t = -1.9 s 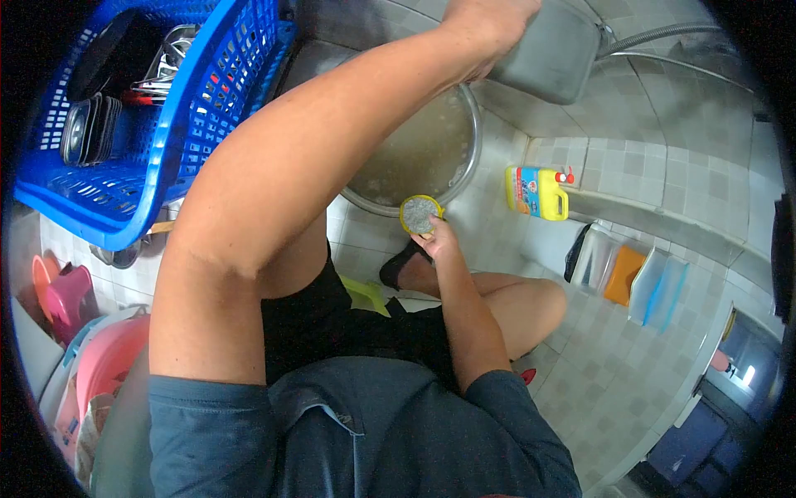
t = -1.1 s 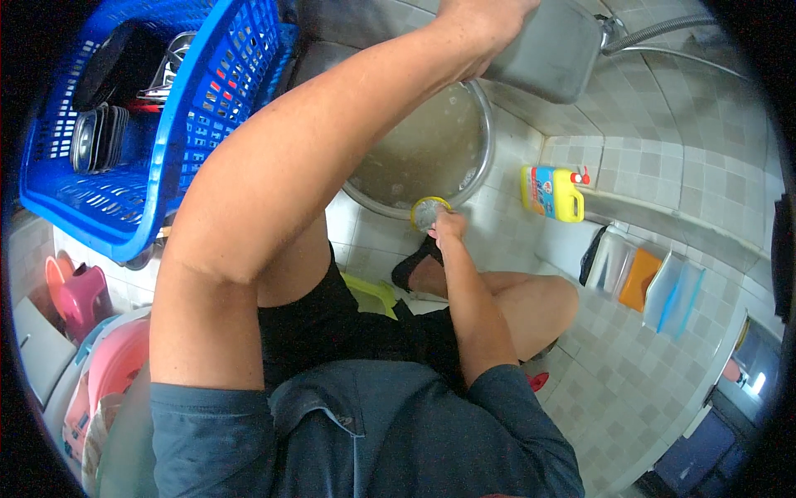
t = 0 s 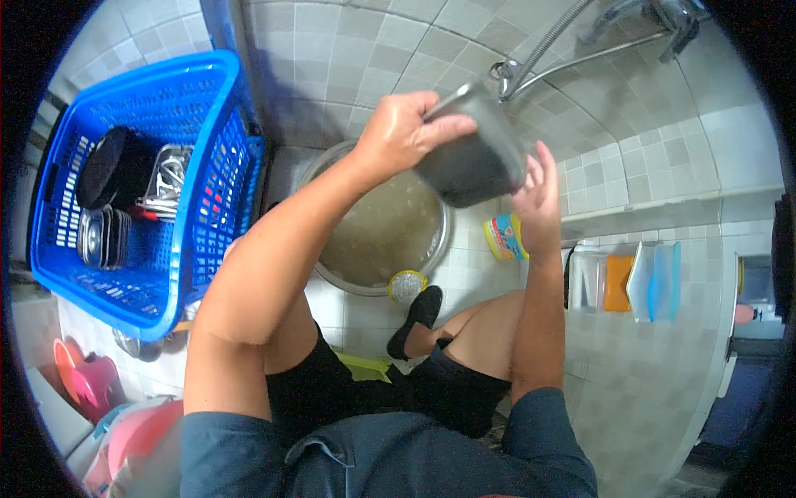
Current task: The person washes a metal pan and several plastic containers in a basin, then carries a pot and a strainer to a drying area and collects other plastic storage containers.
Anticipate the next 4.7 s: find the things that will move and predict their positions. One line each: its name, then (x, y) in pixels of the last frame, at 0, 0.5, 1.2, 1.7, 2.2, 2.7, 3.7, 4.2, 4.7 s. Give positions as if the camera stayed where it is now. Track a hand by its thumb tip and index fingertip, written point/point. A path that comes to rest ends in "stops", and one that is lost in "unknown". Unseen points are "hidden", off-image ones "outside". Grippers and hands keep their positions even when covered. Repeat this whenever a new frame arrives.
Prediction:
deep rectangular steel pan: (473, 149) (474, 166) (513, 195) (469, 155) (468, 159) (490, 156) (490, 161) (490, 180) (475, 178)
left hand: (464, 124)/(446, 125) (453, 216)/(444, 174) (425, 173)/(421, 116) (430, 201)/(433, 154) (344, 171)/(347, 149) (348, 166)/(354, 143) (366, 179)/(373, 154) (388, 196)/(387, 164) (394, 206)/(392, 171)
right hand: (524, 184)/(544, 145) (464, 213)/(503, 171) (513, 227)/(543, 191) (470, 222)/(485, 172) (451, 198)/(487, 172) (472, 191)/(496, 182) (474, 192)/(504, 184) (494, 197)/(525, 182) (485, 194)/(516, 176)

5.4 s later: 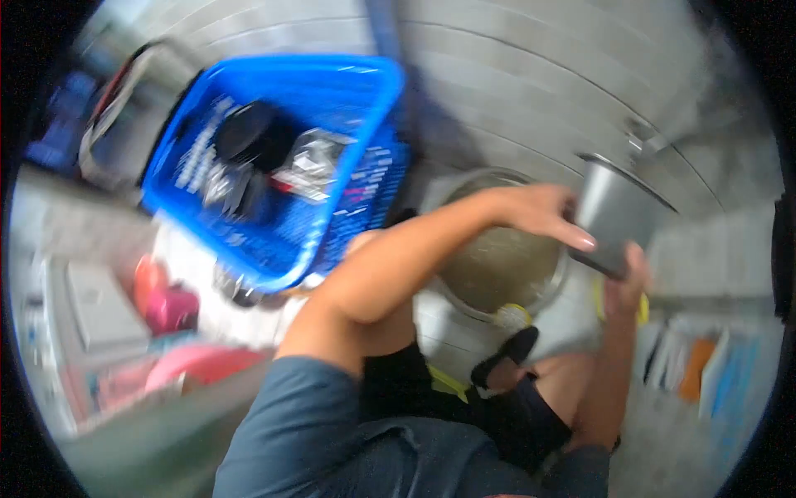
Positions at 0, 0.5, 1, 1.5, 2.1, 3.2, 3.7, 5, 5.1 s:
deep rectangular steel pan: (618, 214) (594, 220) (575, 232) (654, 319) (620, 463) (599, 447) hidden hidden hidden
left hand: (591, 253)/(580, 216) (551, 247)/(564, 206) (524, 227)/(541, 201) (488, 227)/(493, 206) (462, 242)/(465, 225) (423, 228)/(422, 220) (455, 238)/(450, 226) (523, 211)/(525, 181) (528, 185)/(524, 162)
right hand: (630, 253)/(625, 247) (655, 250)/(628, 247) (618, 259)/(617, 258) (660, 350)/(656, 351) (606, 468)/(602, 469) (589, 450)/(588, 447) (626, 414)/(623, 410) (544, 269)/(546, 253) (541, 262)/(543, 246)

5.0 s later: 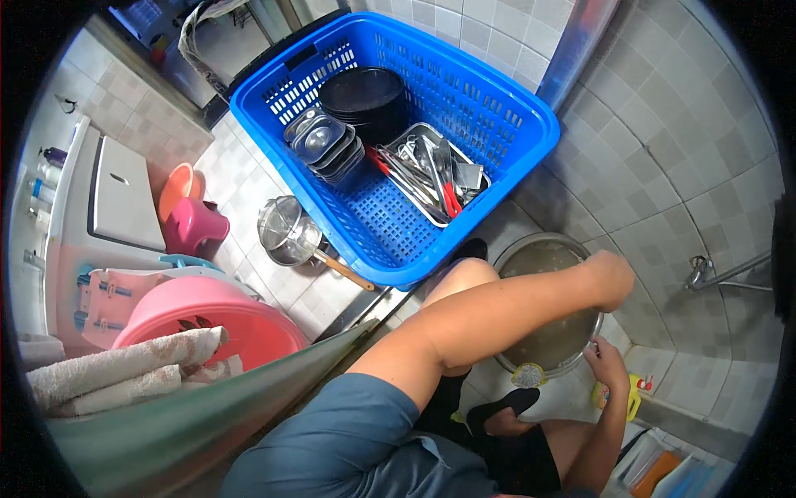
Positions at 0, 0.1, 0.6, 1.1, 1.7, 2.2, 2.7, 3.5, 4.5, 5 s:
shallow rectangular steel tray: (433, 174) (433, 174) (433, 174) (433, 174) (432, 171) (443, 172) (441, 170) (435, 168) (440, 150) (434, 125)
left hand: (606, 302)/(616, 277) (625, 285)/(629, 265) (407, 60)/(404, 63) (406, 175)/(399, 183) (402, 181)/(399, 179) (408, 178)/(402, 182) (403, 175)/(398, 179) (392, 172)/(388, 176) (391, 154)/(387, 152) (374, 124)/(370, 118)
right hand: (587, 352)/(593, 340) (588, 345)/(594, 333) (592, 345)/(598, 333) (598, 370)/(604, 361) (591, 357)/(596, 346) (592, 358)/(597, 348) (589, 358)/(595, 348) (588, 356)/(593, 345) (591, 351)/(596, 341) (593, 348)/(599, 337)

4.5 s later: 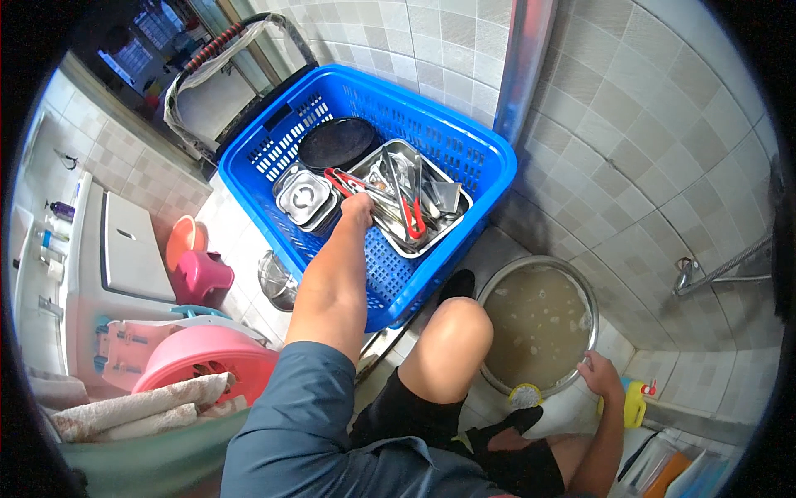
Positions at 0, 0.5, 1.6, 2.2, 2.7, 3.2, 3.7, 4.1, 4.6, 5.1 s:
shallow rectangular steel tray: (408, 197) (395, 176) (559, 296) (531, 320) (527, 317) (533, 315) (535, 317) (531, 316) (531, 313) (525, 320)
left hand: (370, 200)/(367, 198) (348, 176)/(345, 169) (514, 232)/(516, 227) (489, 289)/(487, 281) (490, 300)/(489, 295) (499, 299)/(497, 296) (505, 304)/(503, 297) (504, 297)/(502, 288) (510, 290)/(502, 277) (520, 306)/(511, 291)
right hand: (581, 368)/(587, 357) (582, 365)/(588, 354) (578, 401)/(587, 399) (580, 396)/(586, 397) (569, 400)/(577, 394) (563, 397)/(572, 385) (562, 395)/(571, 386) (563, 398)/(573, 385) stops

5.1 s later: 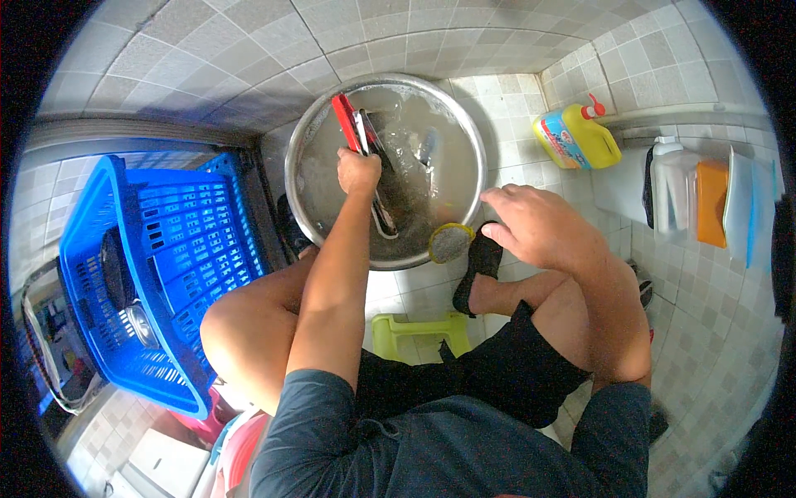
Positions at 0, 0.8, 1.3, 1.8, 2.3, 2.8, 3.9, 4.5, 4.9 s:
shallow rectangular steel tray: (379, 172) (390, 171) (406, 167) (415, 167) (418, 148) (398, 161) (396, 157) (417, 169) (389, 166)
left hand: (369, 159)/(348, 155) (405, 163)/(365, 141) (444, 176)/(417, 174) (450, 170)/(428, 168) (443, 115)/(407, 118) (403, 138)/(386, 158) (353, 189)/(330, 182) (372, 201)/(367, 193) (337, 184)/(333, 179)
right hand: (492, 228)/(492, 199) (484, 227)/(492, 209) (488, 230)/(498, 213) (494, 233)/(501, 214) (495, 232)/(499, 215) (492, 236)/(497, 218) (478, 233)/(484, 213) (484, 244)/(485, 217) (478, 246)/(473, 207)

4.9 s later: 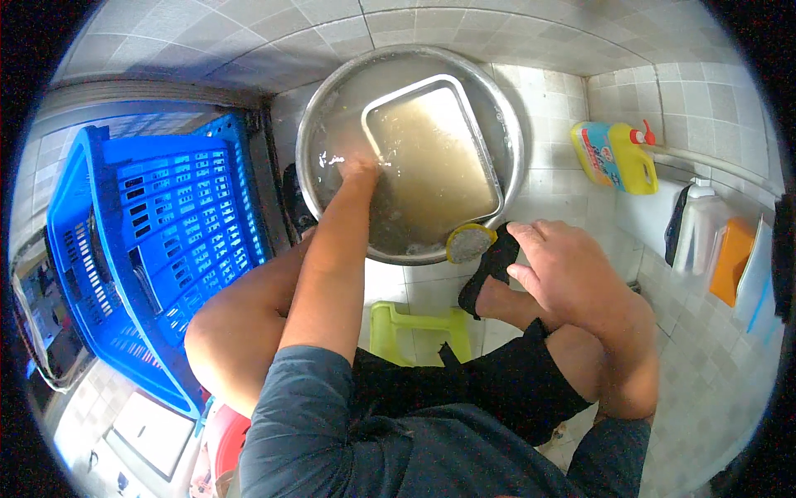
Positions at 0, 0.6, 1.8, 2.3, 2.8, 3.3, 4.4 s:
shallow rectangular steel tray: (433, 154) (455, 160) stops
large blue plastic basket: (149, 255) (149, 255) (149, 255) (135, 276) (132, 280) (129, 274) (135, 265)
left hand: (371, 158)/(368, 152) (386, 187)/(379, 182) (253, 124)/(211, 86) (154, 190)/(151, 189) (150, 198)/(145, 196) (131, 192)/(128, 193) (135, 188)/(102, 189)
right hand: (520, 273)/(524, 230) (526, 265)/(538, 245) (537, 232)/(543, 203) (517, 229)/(525, 202) (501, 213)/(500, 182) (511, 209)/(511, 185) (513, 200)/(513, 177)

